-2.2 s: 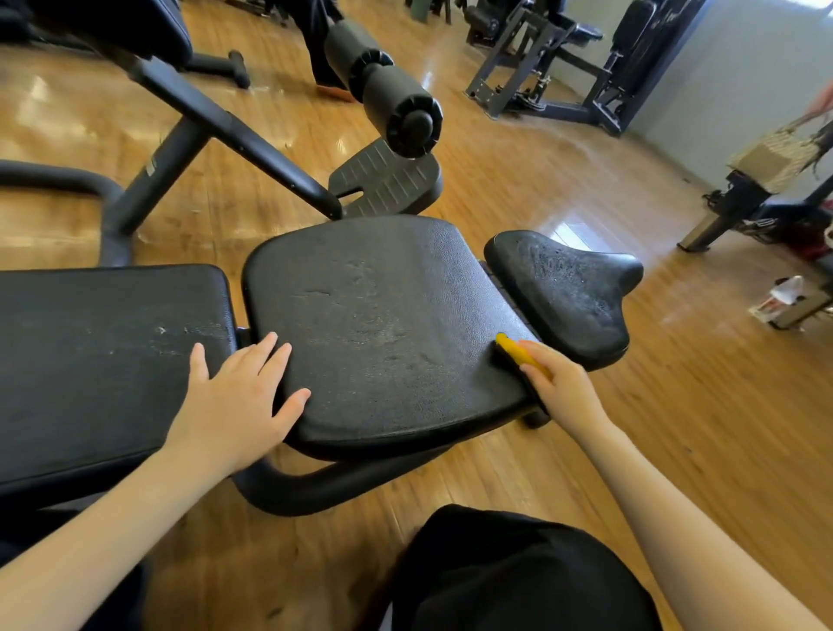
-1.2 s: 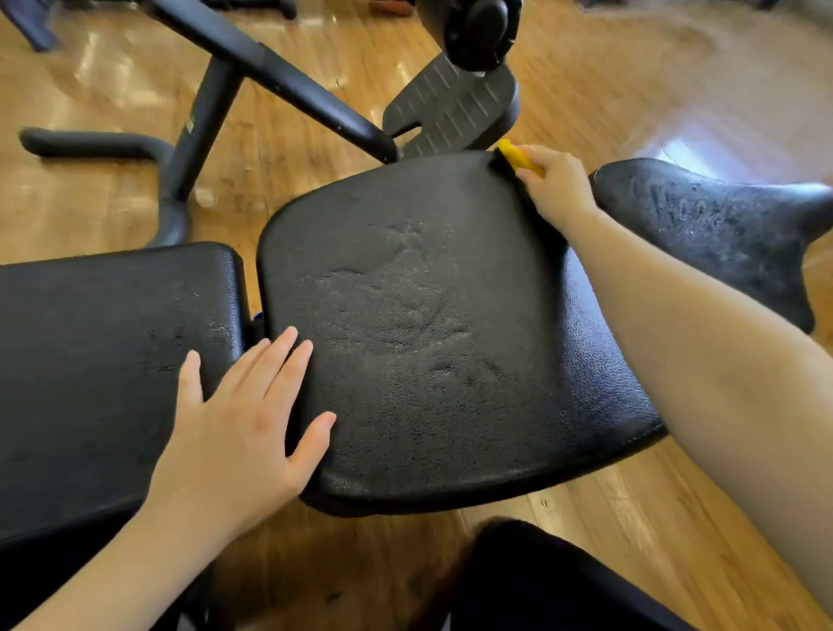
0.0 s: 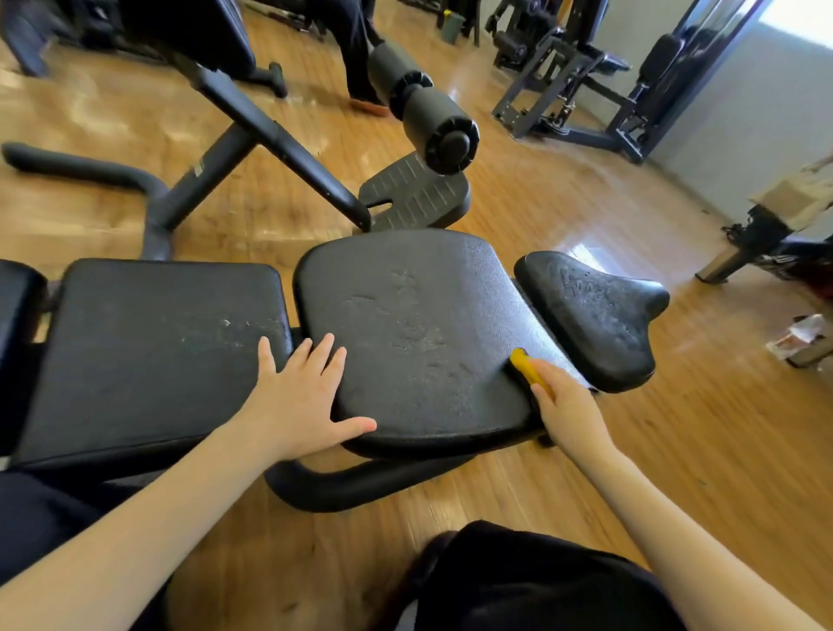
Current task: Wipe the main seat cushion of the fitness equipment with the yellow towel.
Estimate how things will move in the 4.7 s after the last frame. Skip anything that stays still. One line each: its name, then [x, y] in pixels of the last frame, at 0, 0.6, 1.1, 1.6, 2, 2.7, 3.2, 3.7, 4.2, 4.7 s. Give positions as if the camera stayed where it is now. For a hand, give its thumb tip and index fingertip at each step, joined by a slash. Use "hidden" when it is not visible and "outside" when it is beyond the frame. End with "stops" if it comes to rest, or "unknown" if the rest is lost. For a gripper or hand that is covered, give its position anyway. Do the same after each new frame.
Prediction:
yellow towel with black trim: [526, 367] [334, 383] [493, 324] [539, 326] [379, 315] [414, 288] [503, 282] [313, 289] [363, 251] [484, 253]
left hand: [374, 415]/[345, 337] [349, 423]/[323, 328] [358, 406]/[325, 333] [369, 404]/[327, 332] [352, 382]/[312, 318] [319, 346]/[269, 298] [328, 351]/[271, 298] stops
right hand: [534, 385]/[517, 357] [354, 386]/[331, 358] [500, 338]/[487, 316] [530, 332]/[534, 324] [387, 335]/[381, 309] [428, 302]/[415, 280] [506, 287]/[501, 277] [330, 296]/[316, 273] [379, 258]/[364, 239] [486, 257]/[482, 244]

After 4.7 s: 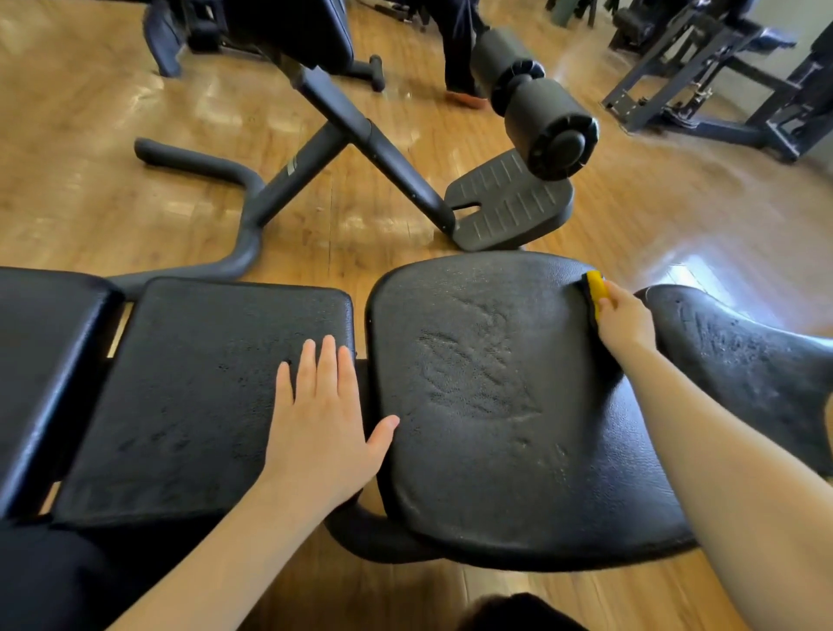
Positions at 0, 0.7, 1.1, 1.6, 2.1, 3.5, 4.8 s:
yellow towel with black trim: [596, 289] [440, 257] [430, 260] [574, 253] [584, 258] [563, 248] [389, 270]
left hand: [399, 405]/[340, 331] [399, 403]/[339, 333] [397, 402]/[342, 327] [388, 416]/[333, 365] [386, 417]/[329, 368] [384, 416]/[330, 367] [396, 403]/[343, 331]
right hand: [599, 296]/[594, 277] [431, 260]/[428, 250] [438, 262]/[424, 247] [572, 252]/[567, 249] [581, 262]/[576, 247] [565, 243]/[563, 255] [379, 255]/[392, 277]

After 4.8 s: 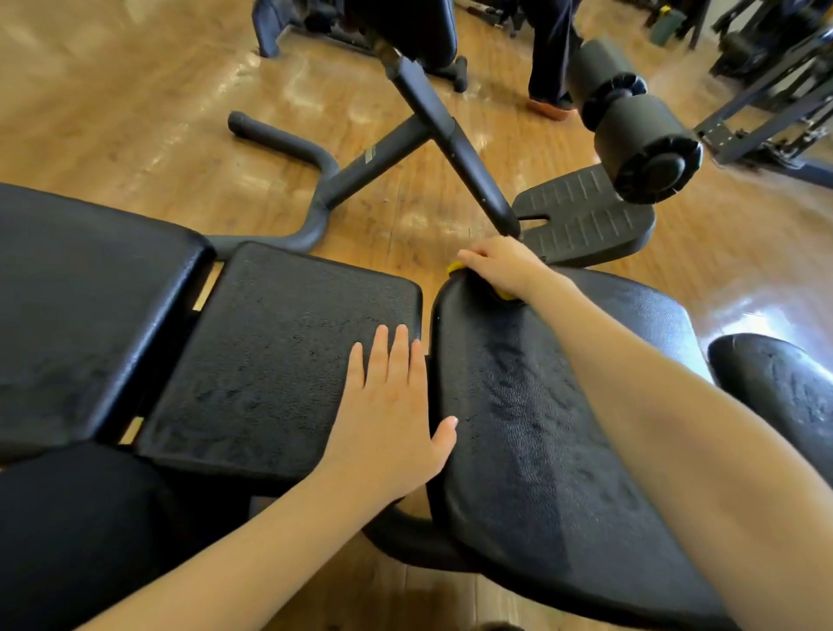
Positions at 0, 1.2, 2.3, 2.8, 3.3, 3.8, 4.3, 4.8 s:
yellow towel with black trim: [463, 269] [441, 392] [520, 563] [580, 598] [548, 577] [684, 606] [724, 606] [726, 609]
left hand: [458, 406]/[415, 323] [405, 404]/[380, 330] [413, 427]/[391, 359] [511, 542]/[529, 456] [494, 621]/[530, 490] [556, 579]/[537, 476] [617, 578]/[593, 478] [650, 549]/[639, 465]
right hand: [455, 253]/[465, 277] [425, 402]/[420, 382] [516, 585]/[517, 536] [587, 620]/[571, 580] [559, 599]/[540, 559] [701, 622]/[688, 572] [732, 626]/[740, 576] [730, 630]/[732, 579]

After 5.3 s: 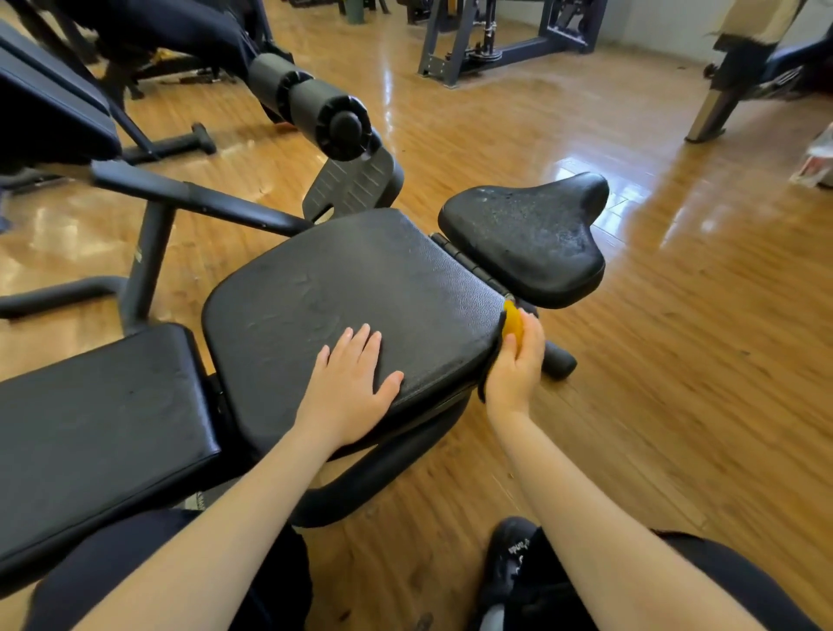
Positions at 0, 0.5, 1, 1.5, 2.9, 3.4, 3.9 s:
yellow towel with black trim: [512, 324] [524, 328] [527, 304] [512, 293] [430, 216] [428, 243] [498, 291]
left hand: [395, 367]/[376, 325] [394, 367]/[373, 326] [395, 366]/[374, 324] [392, 368]/[372, 325] [384, 284]/[363, 255] stops
right hand: [508, 333]/[515, 309] [517, 335]/[531, 316] [529, 292]/[520, 292] [509, 292]/[512, 304] [414, 193]/[406, 201] [428, 248]/[421, 233] [497, 299]/[480, 280]

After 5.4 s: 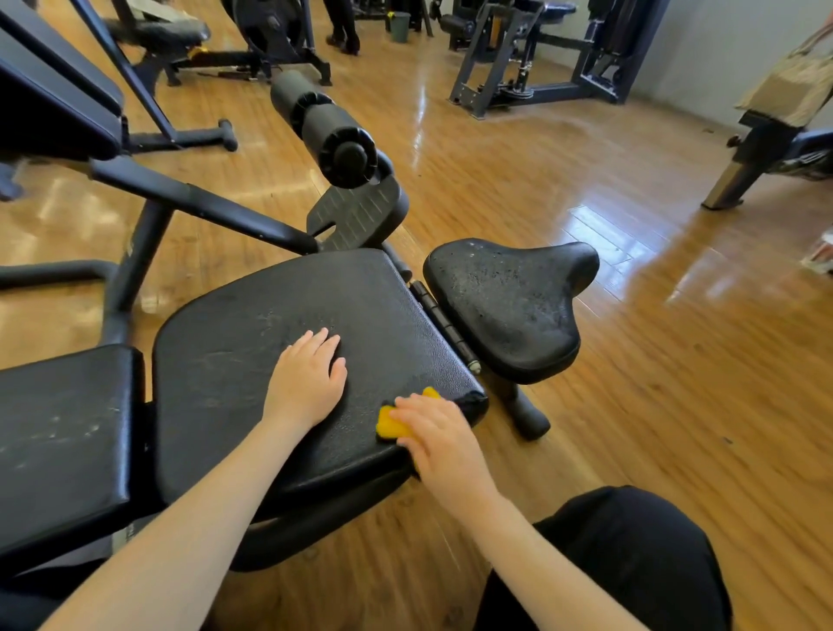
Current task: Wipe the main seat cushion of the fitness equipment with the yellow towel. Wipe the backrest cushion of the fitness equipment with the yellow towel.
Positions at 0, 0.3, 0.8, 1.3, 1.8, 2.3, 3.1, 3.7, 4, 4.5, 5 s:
yellow towel with black trim: [396, 420] [447, 393] [483, 377] [565, 325] [559, 323] [513, 338] [540, 296] [548, 282] [483, 321] [490, 326] [477, 318]
left hand: [339, 354]/[334, 330] [336, 354]/[333, 330] [370, 350]/[358, 326] [452, 342]/[428, 311] stops
right hand: [401, 429]/[392, 410] [437, 387]/[429, 368] [483, 380]/[470, 358] [568, 334]/[565, 319] [567, 330]/[553, 317] [527, 356]/[513, 334] [546, 303]/[536, 288] [555, 289]/[544, 273] [481, 332]/[466, 304] [505, 328]/[485, 324] [488, 320]/[475, 316]

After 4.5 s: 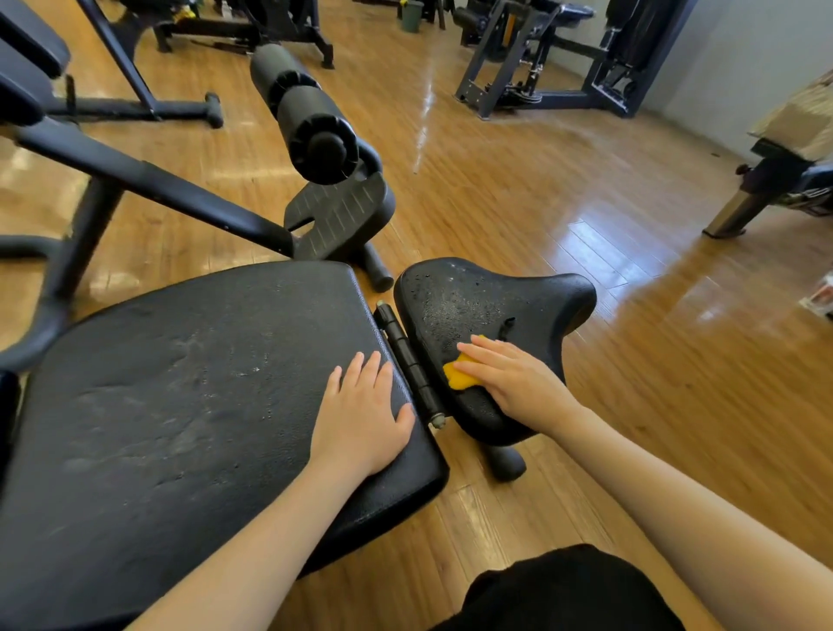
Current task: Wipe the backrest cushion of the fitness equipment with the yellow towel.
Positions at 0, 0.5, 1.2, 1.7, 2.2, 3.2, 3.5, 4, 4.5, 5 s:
yellow towel with black trim: [462, 372] [447, 361] [434, 356] [438, 318] [460, 280] [426, 314] [448, 258] [424, 272] [415, 331] [460, 263]
right hand: [479, 377]/[456, 368] [460, 367]/[446, 357] [443, 374]/[426, 350] [449, 328]/[438, 306] [468, 288]/[462, 277] [429, 325]/[417, 301] [445, 262]/[443, 251] [430, 274]/[417, 266] [427, 330]/[407, 323] [467, 268]/[457, 259]

